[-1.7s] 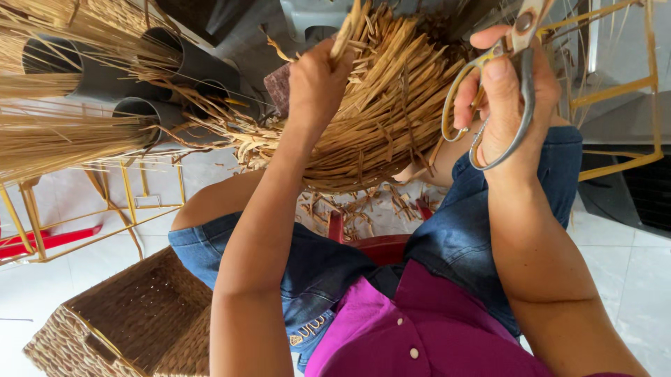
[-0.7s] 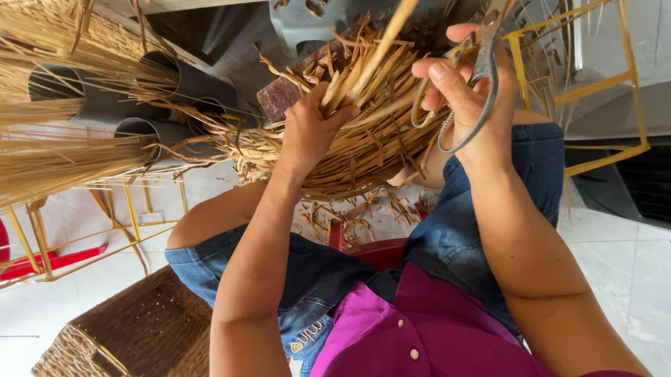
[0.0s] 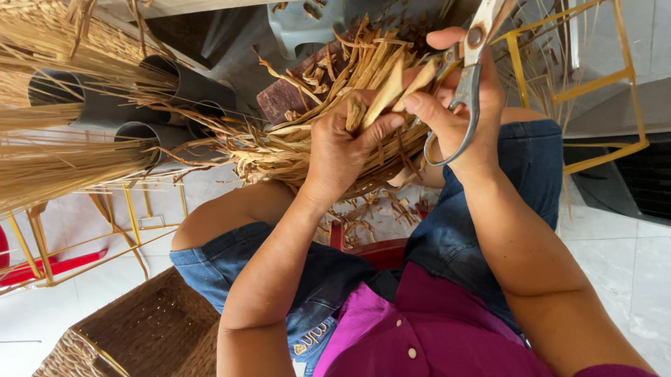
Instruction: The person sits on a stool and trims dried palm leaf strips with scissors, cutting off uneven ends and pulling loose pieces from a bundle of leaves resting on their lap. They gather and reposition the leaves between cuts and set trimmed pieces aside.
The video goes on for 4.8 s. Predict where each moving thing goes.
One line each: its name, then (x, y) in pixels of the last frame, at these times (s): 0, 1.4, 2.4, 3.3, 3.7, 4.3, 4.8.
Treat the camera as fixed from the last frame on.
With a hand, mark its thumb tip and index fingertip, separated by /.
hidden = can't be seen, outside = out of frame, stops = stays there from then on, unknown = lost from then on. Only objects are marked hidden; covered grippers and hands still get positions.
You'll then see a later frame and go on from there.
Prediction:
large metal scissors with grey and yellow handles: (471, 58) (387, 96) (527, 42) (482, 63) (465, 71) (381, 99) (383, 101)
handful of dried palm leaf strips: (367, 110) (334, 98) (373, 103) (359, 101) (369, 101) (333, 95) (332, 97)
left hand: (400, 117)/(391, 107) (350, 89)/(360, 89) (377, 109)/(369, 102) (385, 110)/(379, 99) (392, 121)/(397, 112) (348, 91)/(350, 93) (352, 90)/(353, 89)
right hand: (410, 97)/(440, 47) (366, 132)/(378, 89) (508, 45)/(496, 39) (412, 98)/(444, 51) (407, 102)/(436, 57) (361, 144)/(383, 79) (365, 141)/(380, 94)

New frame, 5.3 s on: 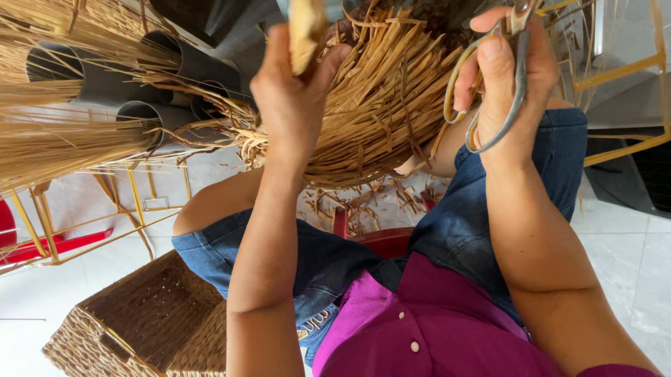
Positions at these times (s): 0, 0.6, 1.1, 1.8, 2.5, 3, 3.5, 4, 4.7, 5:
large metal scissors with grey and yellow handles: (516, 31) (523, 23) (525, 21) (418, 65) (402, 80) (534, 29) (551, 20) (412, 74) (405, 81) (478, 44)
handful of dried palm leaf strips: (304, 47) (357, 68) (375, 83) (348, 74) (347, 76) (390, 88) (406, 91) (336, 71) (345, 70) (246, 64)
left hand: (334, 54)/(312, 55) (364, 74)/(356, 71) (386, 103)/(381, 91) (369, 81)/(372, 79) (373, 81)/(374, 84) (415, 115)/(401, 88) (413, 112)/(402, 96) (357, 71)/(363, 64) (378, 81)/(376, 66) (291, 59)/(263, 28)
right hand: (490, 47)/(478, 42) (498, 38)/(485, 34) (455, 55)/(491, 14) (384, 110)/(408, 50) (374, 119)/(392, 80) (539, 26)/(509, 31) (568, 22)/(528, 20) (379, 110)/(400, 61) (375, 107)/(390, 78) (451, 58)/(445, 54)

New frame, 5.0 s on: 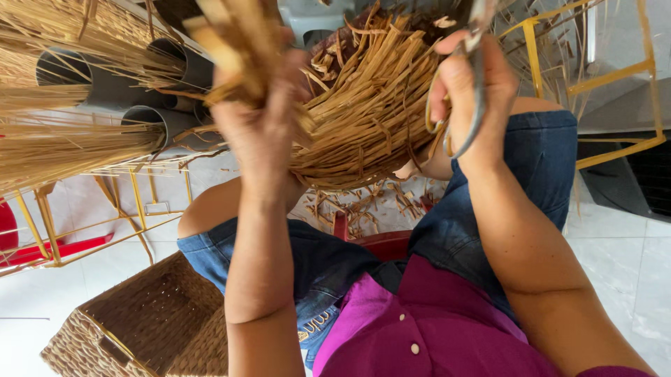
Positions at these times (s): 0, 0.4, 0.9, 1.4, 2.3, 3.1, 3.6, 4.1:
large metal scissors with grey and yellow handles: (472, 50) (513, 38) (513, 37) (494, 38) (486, 42) (480, 47) (474, 51) (432, 58)
handful of dried palm leaf strips: (252, 68) (334, 55) (346, 81) (336, 80) (331, 95) (371, 96) (368, 96) (343, 83)
left hand: (294, 64)/(268, 35) (338, 68)/(321, 57) (347, 99)/(337, 89) (347, 98)/(336, 84) (344, 110)/(342, 101) (396, 117)/(378, 95) (389, 115)/(388, 98) (367, 92)/(366, 83)
right hand: (447, 63)/(441, 60) (507, 47)/(482, 47) (503, 40)/(480, 45) (481, 41)/(463, 46) (445, 61)/(462, 37) (420, 77)/(450, 48) (414, 90)/(445, 42) (389, 99)/(410, 55)

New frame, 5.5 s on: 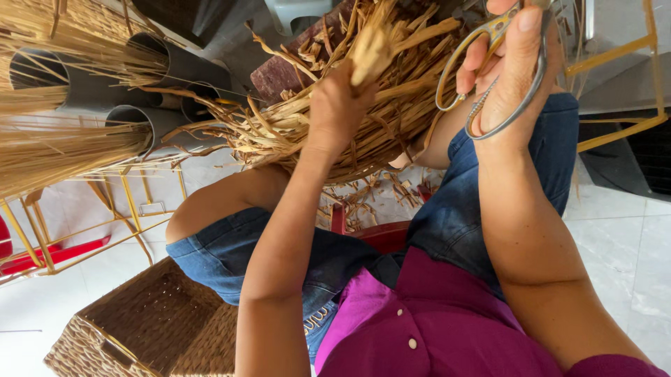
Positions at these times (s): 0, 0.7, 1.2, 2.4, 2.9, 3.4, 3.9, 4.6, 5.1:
large metal scissors with grey and yellow handles: (522, 19) (523, 13) (473, 34) (380, 87) (506, 26) (552, 10) (462, 39) (390, 94) (377, 87)
handful of dried palm leaf strips: (367, 61) (323, 77) (369, 89) (331, 76) (323, 62) (346, 68) (318, 82) (303, 83) (305, 79)
left hand: (372, 86)/(361, 81) (346, 89)/(344, 81) (390, 105)/(372, 78) (357, 82)/(354, 71) (342, 73)/(329, 63) (348, 87)/(335, 75) (344, 98)/(337, 80) (346, 93)/(329, 61) (334, 91)/(330, 73)
right hand: (536, 23)/(497, 20) (457, 46)/(487, 1) (413, 75)/(441, 33) (354, 112)/(366, 76) (486, 38)/(471, 36) (541, 18)/(516, 21) (425, 51)/(433, 31) (355, 126)/(371, 94) (353, 127)/(373, 73)

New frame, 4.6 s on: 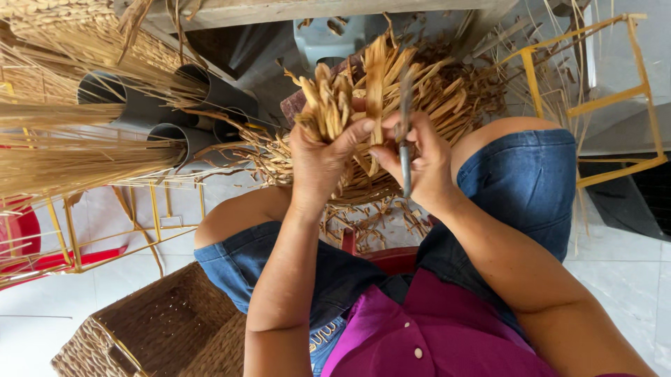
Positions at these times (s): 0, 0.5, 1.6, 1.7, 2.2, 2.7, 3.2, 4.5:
large metal scissors with grey and yellow handles: (405, 126) (394, 120) (473, 88) (506, 81) (556, 66) (544, 62) (511, 71) (387, 129)
handful of dried palm leaf strips: (330, 113) (332, 110) (239, 113) (169, 126) (368, 70) (359, 73) (365, 133) (333, 120)
left hand: (367, 123)/(354, 96) (356, 121)/(354, 105) (252, 106)/(262, 93) (197, 114)/(189, 91) (361, 82)/(359, 67) (366, 87)/(353, 79) (380, 154)/(374, 123) (361, 128)/(357, 117)
right hand: (372, 152)/(389, 125) (371, 152)/(391, 107) (448, 103)/(445, 100) (488, 91)/(476, 89) (554, 74)/(523, 77) (515, 72)/(507, 68) (450, 96)/(479, 65) (364, 163)/(380, 116)

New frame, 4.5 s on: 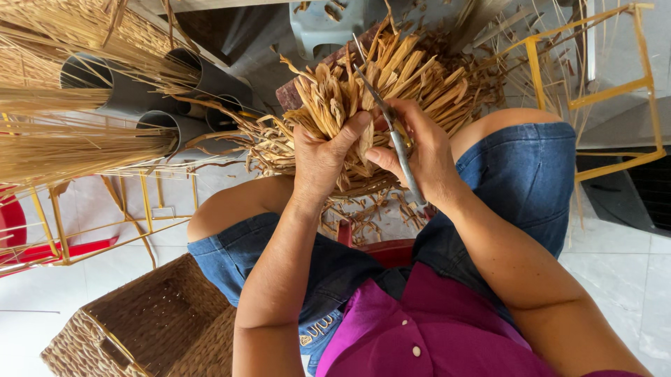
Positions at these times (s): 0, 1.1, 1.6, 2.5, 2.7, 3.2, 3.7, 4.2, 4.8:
large metal scissors with grey and yellow handles: (390, 120) (536, 68) (545, 57) (504, 66) (446, 83) (417, 117) (542, 63) (532, 60) (530, 55)
handful of dried palm leaf strips: (333, 110) (373, 80) (383, 89) (379, 117) (336, 107) (332, 115) (299, 90) (370, 90) (330, 103)
left hand: (363, 119)/(359, 107) (373, 91)/(361, 75) (372, 99)/(369, 93) (393, 130)/(391, 103) (365, 116)/(361, 99) (351, 132)/(350, 105) (316, 89)/(294, 74) (360, 99)/(358, 89) (352, 113)/(351, 94)
right hand: (365, 155)/(383, 107) (543, 78)/(512, 75) (533, 69)/(506, 71) (447, 97)/(470, 62) (418, 119)/(432, 79) (404, 149)/(409, 112) (524, 81)/(505, 75) (517, 74)/(498, 75) (473, 85)/(499, 48)

